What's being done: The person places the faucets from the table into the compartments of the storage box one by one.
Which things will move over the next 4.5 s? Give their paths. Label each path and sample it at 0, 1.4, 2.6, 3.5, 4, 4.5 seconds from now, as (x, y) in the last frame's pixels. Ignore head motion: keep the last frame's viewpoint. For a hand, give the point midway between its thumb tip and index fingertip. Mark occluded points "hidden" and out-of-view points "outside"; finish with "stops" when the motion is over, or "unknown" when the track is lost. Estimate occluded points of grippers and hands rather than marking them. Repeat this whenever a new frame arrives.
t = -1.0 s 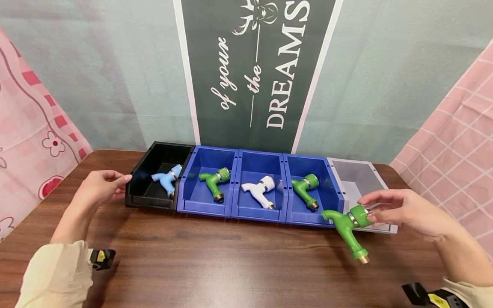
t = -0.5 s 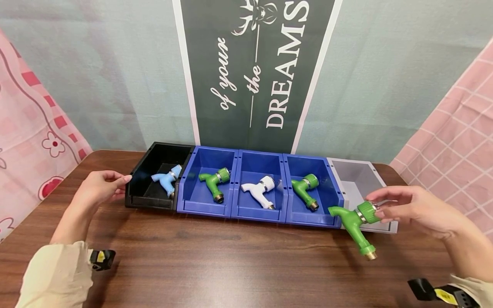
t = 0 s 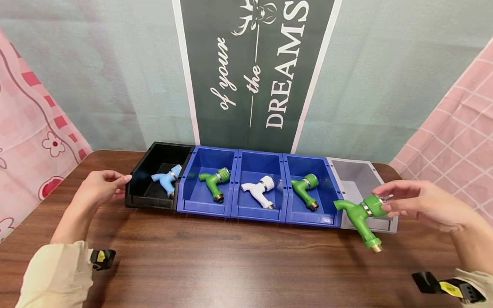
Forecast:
green faucet with brass end: (359, 216) (364, 191) (354, 188) (349, 190) stops
right hand: (391, 202) (396, 180) (381, 177) (366, 179) stops

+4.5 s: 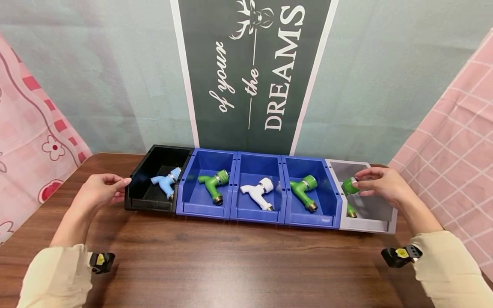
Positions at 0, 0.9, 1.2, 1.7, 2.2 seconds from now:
right hand: (362, 182) (372, 182) stops

